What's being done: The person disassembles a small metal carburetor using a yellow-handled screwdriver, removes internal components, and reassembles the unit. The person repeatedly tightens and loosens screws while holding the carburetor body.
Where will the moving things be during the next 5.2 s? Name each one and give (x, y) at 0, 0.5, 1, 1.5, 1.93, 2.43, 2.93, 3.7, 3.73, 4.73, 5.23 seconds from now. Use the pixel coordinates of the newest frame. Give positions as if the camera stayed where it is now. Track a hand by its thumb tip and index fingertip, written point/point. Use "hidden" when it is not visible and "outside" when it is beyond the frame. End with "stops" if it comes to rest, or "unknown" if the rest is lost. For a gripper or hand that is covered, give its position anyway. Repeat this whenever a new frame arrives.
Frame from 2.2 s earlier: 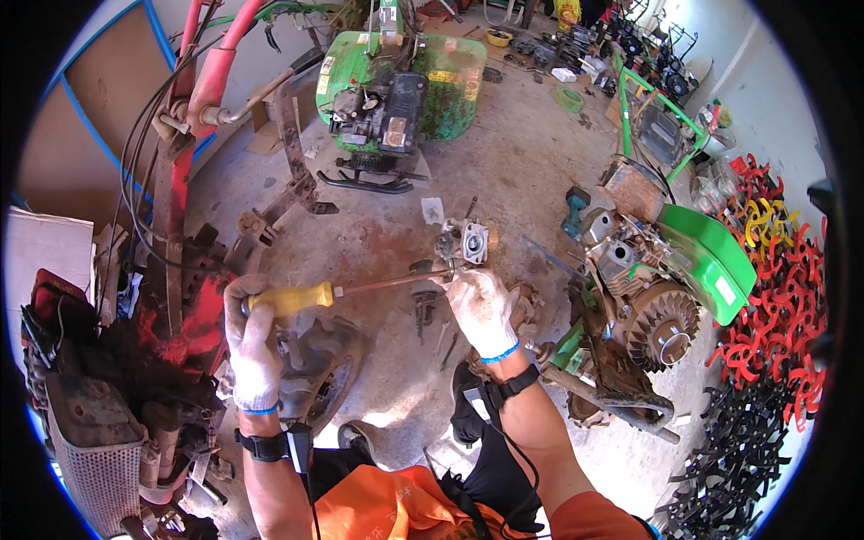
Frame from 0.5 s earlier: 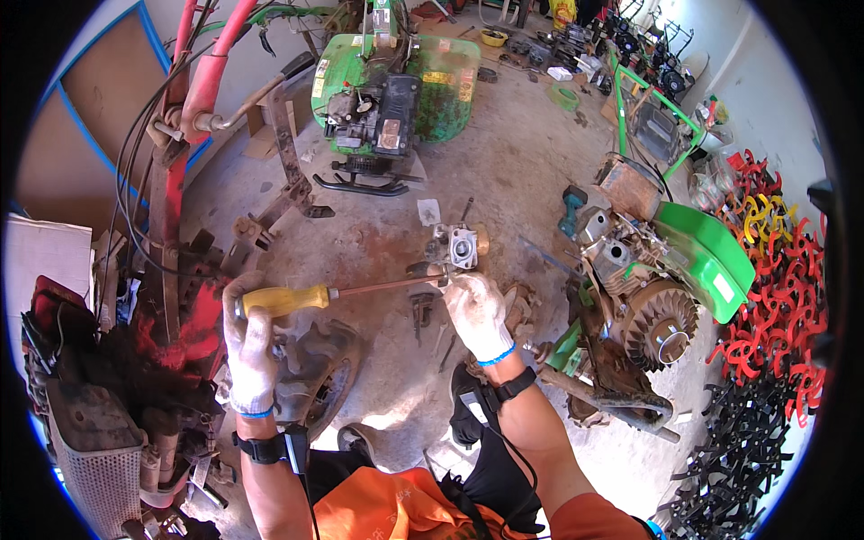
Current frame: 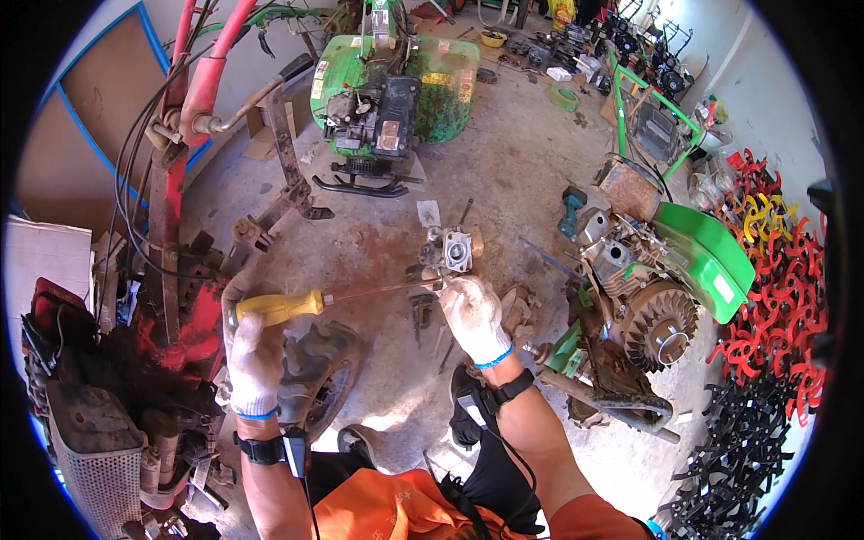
left hand: (252, 312)/(254, 277) (259, 312)/(266, 293) (263, 302)/(261, 285) (255, 296)/(263, 284) (257, 307)/(255, 273) (265, 310)/(263, 281) (267, 311)/(263, 284) (266, 310)/(260, 281) (266, 307)/(263, 283) (275, 312)/(261, 286) (271, 302)/(269, 291)

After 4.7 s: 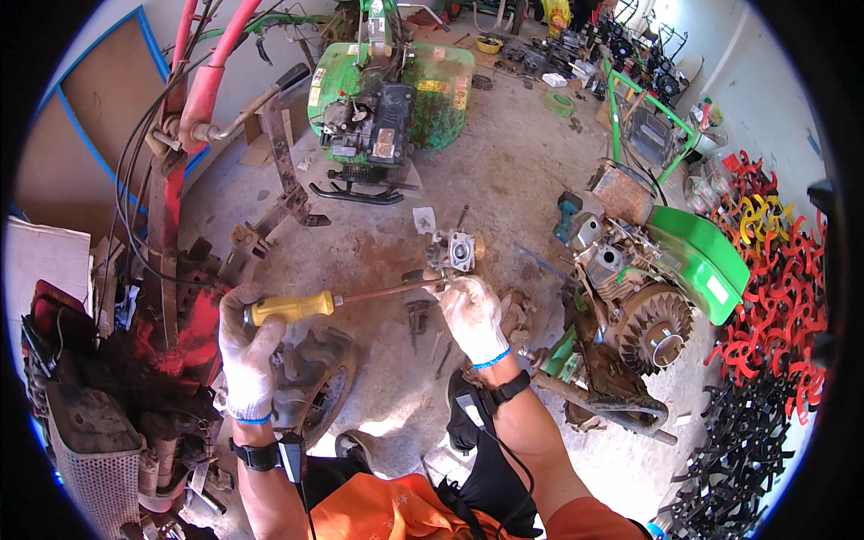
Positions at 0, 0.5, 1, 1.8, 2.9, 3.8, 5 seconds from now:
yellow-handled screwdriver: (339, 301) (337, 304) (339, 307) (337, 311) (370, 338) (350, 339) (250, 297)
small metal carburetor: (456, 252) (453, 254) (455, 254) (446, 261) (418, 306) (395, 337) (411, 313)
left hand: (273, 317)/(259, 292) (268, 307)/(267, 297) (279, 314)/(273, 307) (286, 336)/(263, 315) (396, 337)/(385, 317) (362, 344)/(365, 321) (209, 330)/(226, 314)
right hand: (466, 279)/(445, 281) (462, 281)/(447, 284) (466, 281)/(453, 286) (461, 278)/(438, 272) (454, 273)/(392, 270) (395, 344)/(379, 310) (413, 321)/(396, 295)

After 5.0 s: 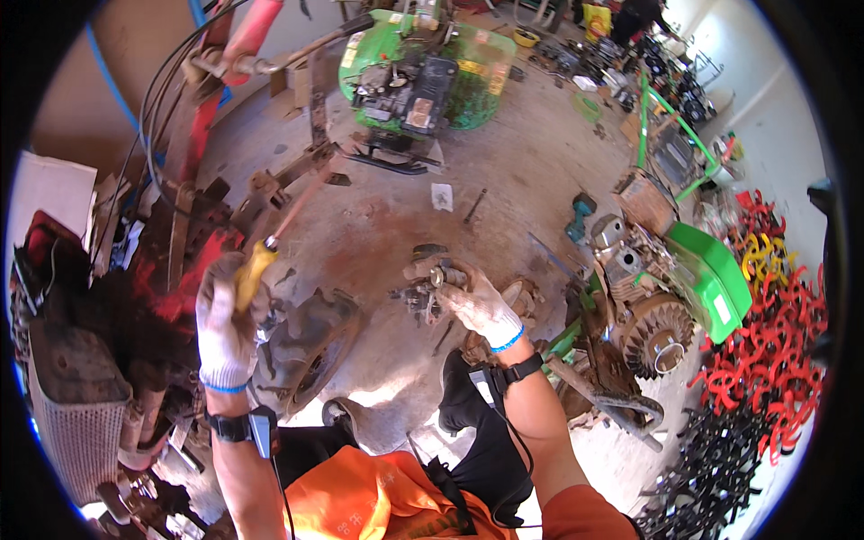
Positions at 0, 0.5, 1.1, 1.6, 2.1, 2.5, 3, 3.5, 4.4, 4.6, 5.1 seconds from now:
yellow-handled screwdriver: (271, 243) (335, 344) (337, 345) (340, 356) (350, 363) (352, 360) (340, 337) (323, 319) (330, 313) stops
small metal carburetor: (435, 282) (449, 288) (451, 291) (447, 306) (454, 313) (455, 324) (452, 302) (445, 305) (452, 298) stops
left hand: (222, 273)/(241, 259) (308, 365)/(310, 339) (309, 363)/(312, 339) (306, 352)/(328, 367) (327, 365)/(336, 366) (337, 371)/(337, 357) (252, 313)/(275, 302) (257, 303)/(263, 283) (268, 298)/(279, 291) (265, 301)/(268, 285) (264, 296)/(274, 295)
right hand: (437, 291)/(420, 262) (438, 307)/(430, 275) (440, 312)/(430, 277) (440, 329)/(426, 298) (437, 339)/(432, 315) (442, 348)/(435, 322) (435, 330)/(428, 302) (426, 332)/(422, 300) (431, 323)/(427, 291) stops

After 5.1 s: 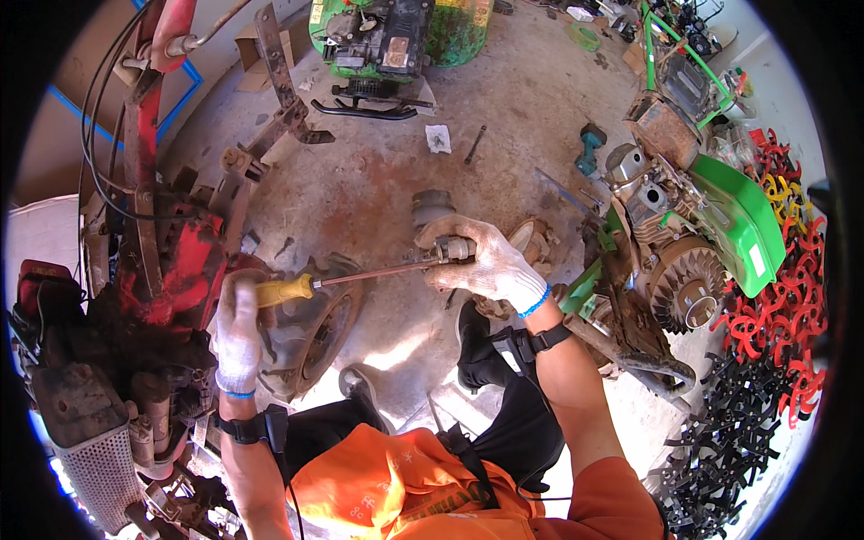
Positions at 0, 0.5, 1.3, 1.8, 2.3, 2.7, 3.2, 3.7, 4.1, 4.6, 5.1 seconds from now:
yellow-handled screwdriver: (317, 283) (315, 283) (315, 283) (314, 286) (319, 290) (315, 290) (314, 288) (315, 288) (314, 290) (300, 272) (309, 274)
left hand: (244, 282)/(258, 277) (239, 288)/(248, 266) (243, 293)/(233, 264) (248, 311)/(229, 264) (239, 299)/(245, 263) (243, 288)/(244, 267) (249, 295)/(237, 266) (251, 300)/(235, 270) (249, 301)/(236, 275) (225, 294)/(224, 280) (235, 294)/(233, 278)

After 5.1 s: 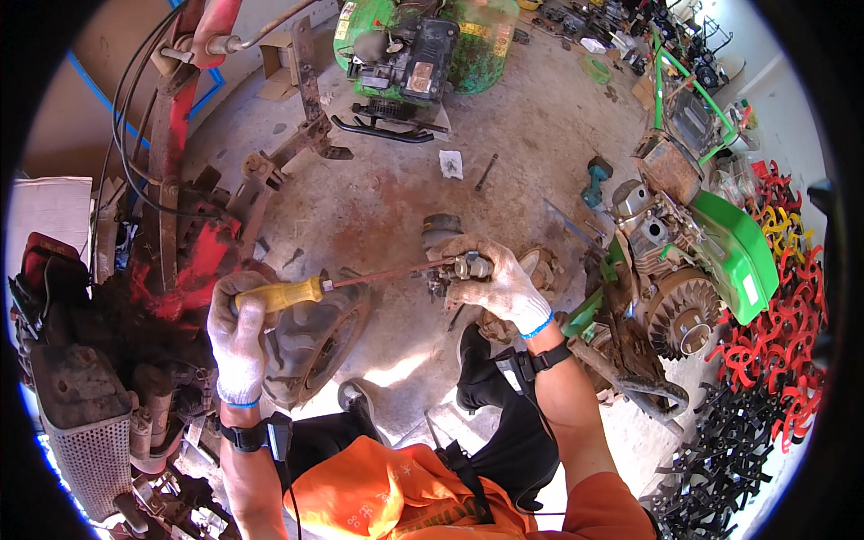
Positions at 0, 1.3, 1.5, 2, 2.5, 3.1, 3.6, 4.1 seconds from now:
yellow-handled screwdriver: (328, 285) (336, 295) (339, 295) (297, 273) (387, 305) (404, 301) (399, 296) (382, 282)
small metal carburetor: (460, 271) (460, 281) (460, 282) (465, 261) (477, 247) (486, 249) (480, 250) (479, 253)
left hand: (254, 297)/(252, 282) (273, 307)/(264, 286) (273, 310)/(268, 293) (227, 281)/(238, 272) (370, 314)/(375, 322) (389, 313)/(389, 321) (379, 314)/(380, 317) (318, 308)/(343, 306)
right hand: (450, 294)/(441, 253) (446, 311)/(443, 281) (447, 311)/(443, 283) (452, 273)/(451, 252) (463, 236)/(469, 223) (465, 245)/(473, 227) (462, 243)/(465, 229) (473, 252)/(473, 217)

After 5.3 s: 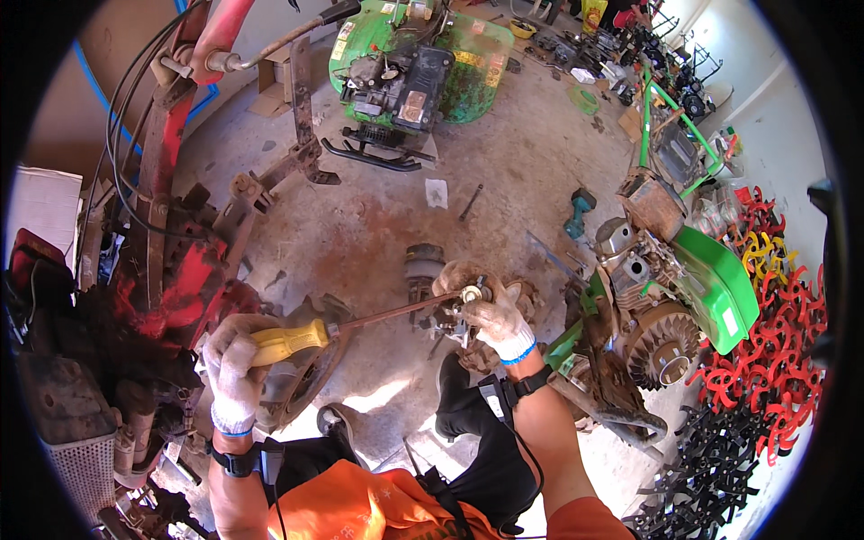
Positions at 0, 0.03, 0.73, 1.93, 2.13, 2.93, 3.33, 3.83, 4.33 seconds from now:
yellow-handled screwdriver: (333, 329) (333, 329) (332, 322) (349, 315) (335, 308) (329, 321) (332, 324) (356, 309) (319, 332)
small metal carburetor: (463, 305) (463, 305) (457, 306) (465, 311) (457, 306) (457, 302) (457, 303) (477, 282) (456, 293)
left hand: (244, 339)/(269, 326) (245, 339)/(269, 326) (252, 328)/(259, 308) (271, 294)/(288, 314) (254, 288)/(273, 308) (244, 295)/(268, 316) (252, 305)/(271, 316) (291, 289)/(296, 297) (247, 312)/(249, 307)
right hand: (460, 315)/(450, 285) (459, 315)/(450, 285) (442, 315)/(447, 295) (449, 318)/(462, 304) (442, 321)/(453, 300) (438, 330)/(448, 293) (434, 331)/(449, 295) (470, 293)/(475, 258) (447, 300)/(450, 267)

